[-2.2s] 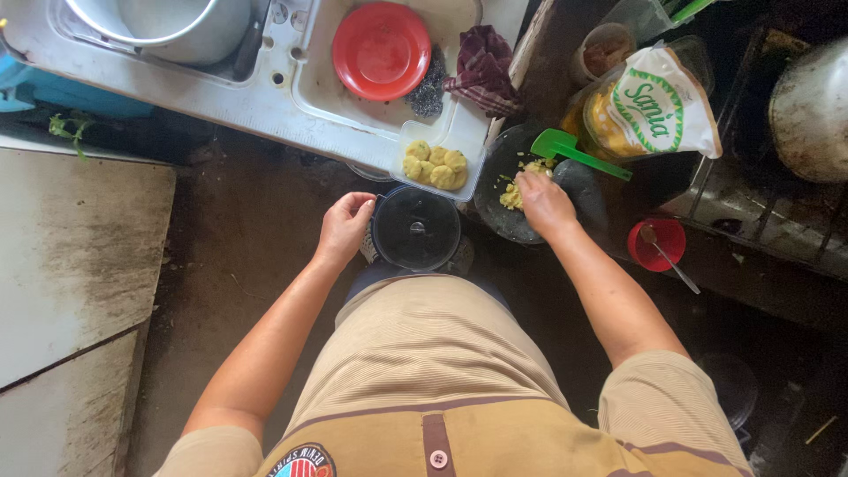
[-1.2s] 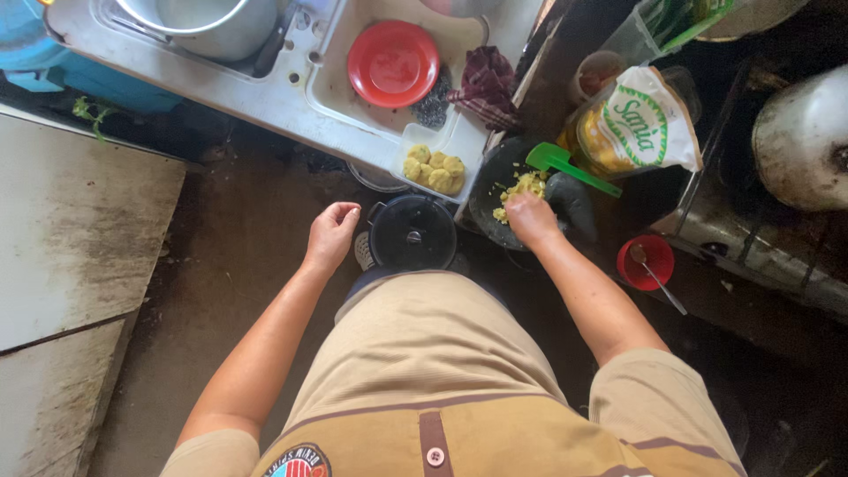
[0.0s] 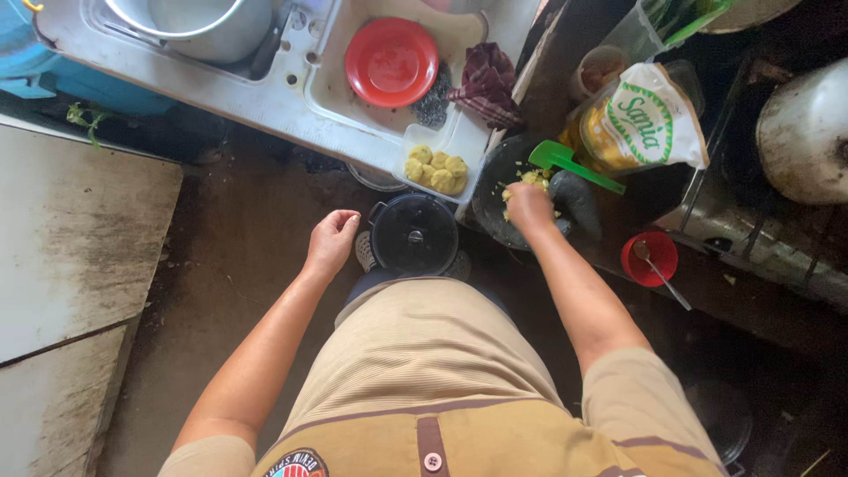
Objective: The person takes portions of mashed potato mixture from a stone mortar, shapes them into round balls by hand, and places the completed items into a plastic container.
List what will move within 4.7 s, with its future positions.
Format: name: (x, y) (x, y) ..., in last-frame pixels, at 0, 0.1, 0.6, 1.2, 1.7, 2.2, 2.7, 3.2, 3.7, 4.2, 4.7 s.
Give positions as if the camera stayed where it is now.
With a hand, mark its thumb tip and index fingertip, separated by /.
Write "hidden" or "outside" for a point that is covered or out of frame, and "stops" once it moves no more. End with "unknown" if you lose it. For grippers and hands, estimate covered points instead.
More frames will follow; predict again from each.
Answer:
yellow mashed potato ball: hidden (524, 197) (538, 201) (550, 190) (543, 210) (546, 212) (541, 218) (526, 210) (531, 218) (527, 212) (537, 221)
left hand: (357, 217)/(358, 215) (357, 217)/(357, 216) (372, 211)/(373, 209) (374, 213)/(374, 211) (380, 210)/(379, 208) (379, 211)/(378, 210) (385, 213)/(385, 212) (387, 215)/(387, 213) (389, 215)/(388, 214) (393, 211)/(392, 209) (402, 209)/(400, 206)
right hand: (516, 195)/(509, 188) (523, 192)/(520, 183) (539, 190)/(535, 179) (589, 170)/(556, 178) (542, 195)/(537, 187) (566, 183)/(541, 198) (539, 199)/(535, 189) (538, 200)/(532, 199) (532, 199)/(524, 196) (539, 211)/(529, 200) (534, 214)/(526, 206)

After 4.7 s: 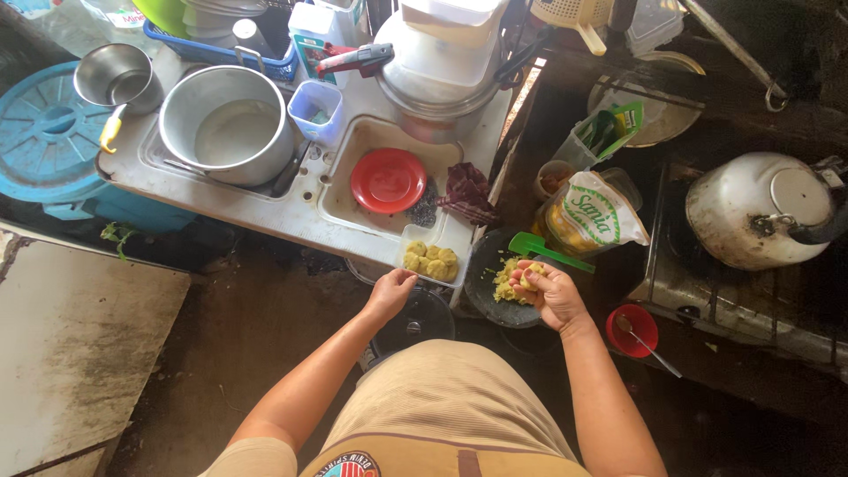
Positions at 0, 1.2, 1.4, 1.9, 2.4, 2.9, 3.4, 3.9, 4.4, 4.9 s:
yellow mashed potato ball: (531, 276) (530, 274) (527, 278) (536, 274) (515, 251) (522, 248) (496, 239) (446, 252) (427, 254) (425, 255)
left hand: (414, 278)/(412, 276) (512, 283)/(530, 257) (516, 282)/(531, 263) (522, 274)/(531, 247) (511, 230)/(531, 236) (513, 231)/(538, 245) (493, 218)/(515, 226) (438, 233)/(459, 237) (416, 235)/(439, 238) (413, 236)/(437, 239)
right hand: (528, 269)/(520, 264) (548, 264)/(524, 260) (542, 263)/(520, 263) (544, 265)/(530, 256) (545, 259)/(559, 224) (518, 261)/(534, 225) (549, 237)/(565, 217) (500, 267)/(498, 252) (499, 270)/(496, 272) (495, 272)/(493, 265)

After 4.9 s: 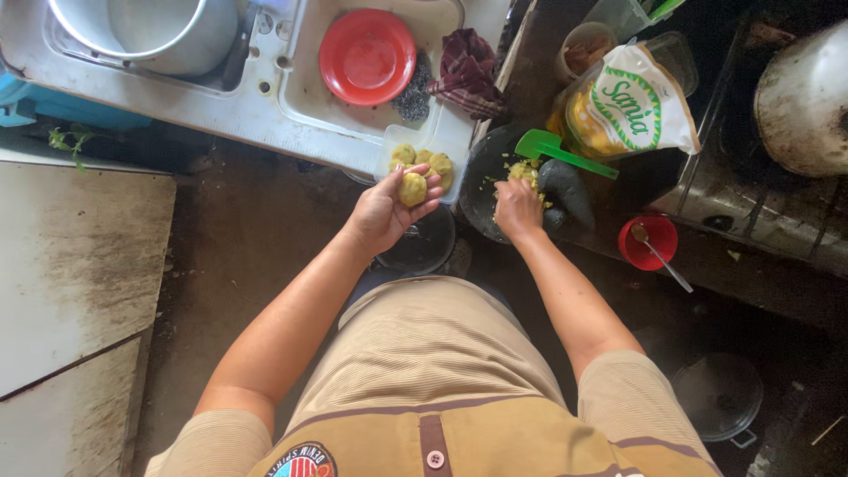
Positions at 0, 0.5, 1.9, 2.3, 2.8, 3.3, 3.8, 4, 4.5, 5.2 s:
yellow mashed potato ball: (412, 188) (406, 190) (448, 187) (479, 185) (495, 183) (499, 194) (499, 204) (518, 208) (558, 225) (565, 218)
left hand: (396, 166)/(426, 167) (390, 166)/(420, 167) (436, 162)/(463, 165) (469, 159)/(502, 163) (498, 165)/(522, 161) (491, 159)/(527, 170) (490, 151)/(532, 187) (500, 154)/(541, 162) (541, 208)/(571, 178) (548, 235)/(560, 174)
right hand: (499, 197)/(497, 188) (480, 190)/(480, 183) (503, 182)/(499, 171) (513, 230)/(506, 188) (513, 220)/(532, 168) (501, 208)/(518, 160) (499, 218)/(514, 175) (514, 218)/(524, 199) (587, 211)/(559, 200) (596, 198)/(560, 188)

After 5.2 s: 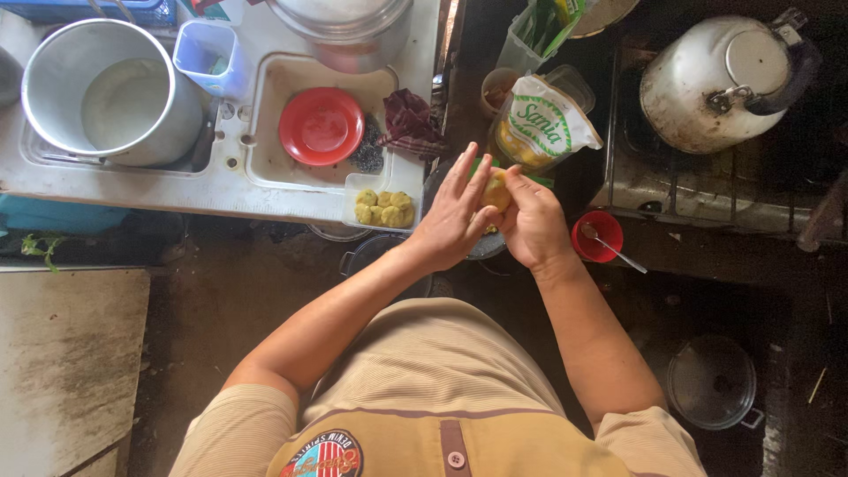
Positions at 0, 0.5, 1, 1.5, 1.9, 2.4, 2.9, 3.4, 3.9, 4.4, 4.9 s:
yellow mashed potato ball: (497, 192) (487, 193) (484, 196) (459, 201) (455, 204) (460, 208) (456, 209) (476, 191) (472, 189) (470, 185) (454, 208)
left hand: (488, 211)/(483, 158) (482, 205)/(489, 161) (476, 213)/(483, 160) (446, 179)/(472, 175) (453, 180)/(471, 180) (456, 185)/(477, 195) (444, 170)/(477, 190) (451, 197)/(458, 175) (456, 201)/(455, 185) (458, 202)/(454, 191) (443, 220)/(437, 185)
right hand: (515, 170)/(487, 169) (498, 181)/(481, 177) (485, 189)/(472, 177) (472, 209)/(480, 158) (458, 214)/(457, 175) (483, 197)/(468, 176) (462, 198)/(458, 171) (486, 182)/(474, 169) (485, 177)/(474, 170) (484, 176)/(473, 167) (457, 202)/(449, 192)

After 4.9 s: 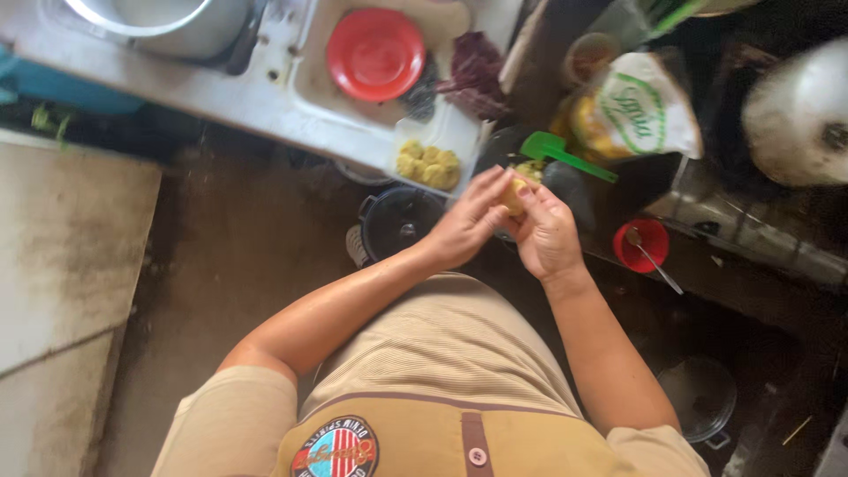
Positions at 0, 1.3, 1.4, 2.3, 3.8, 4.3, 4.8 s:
left hand: (501, 206)/(504, 166) (355, 248)/(347, 242) (354, 248)/(346, 241) (367, 244)/(359, 236) (352, 237)/(347, 234) (353, 239)/(350, 240) (351, 242)/(348, 242)
right hand: (521, 190)/(514, 175) (509, 144)/(508, 139) (570, 142)/(571, 139) (499, 200)/(541, 184) (532, 205)/(530, 209) (514, 200)/(512, 196) (521, 193)/(519, 193)

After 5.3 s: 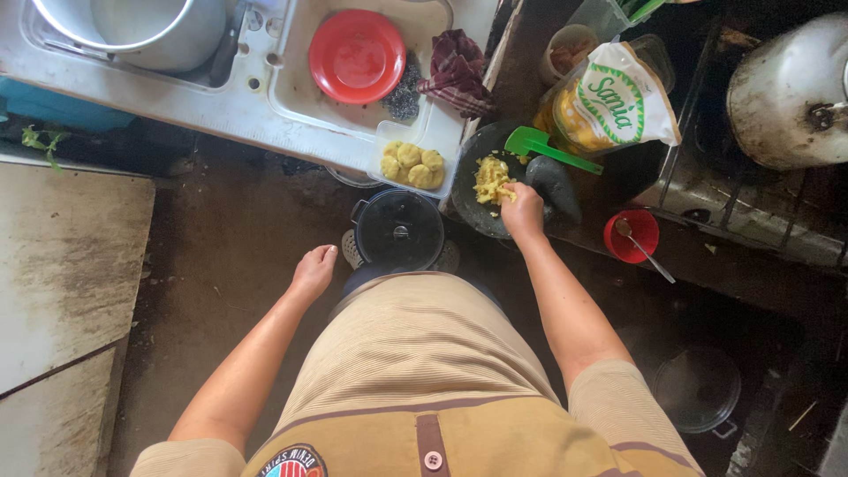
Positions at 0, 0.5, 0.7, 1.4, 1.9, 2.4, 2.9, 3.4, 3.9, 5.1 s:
yellow mashed potato ball: (506, 193) (524, 198) (526, 197) (522, 190) (524, 196) (534, 200) (519, 193) stops
left hand: (334, 247)/(332, 248) (333, 247)/(331, 247) (333, 245)/(331, 245) (333, 244)/(331, 245) (334, 245)/(333, 245) (334, 246)/(332, 247) (333, 250)/(331, 250) (329, 252)/(327, 254) (332, 248)/(329, 248) (418, 216)/(418, 212)
right hand: (503, 194)/(507, 183) (519, 192)/(519, 188) (520, 188)/(519, 181) (540, 177)/(523, 171) (516, 183)/(515, 171) (552, 155)/(539, 188) (527, 182)/(515, 178) (505, 192)/(510, 183) (520, 182)/(513, 173) (535, 178)/(518, 179)

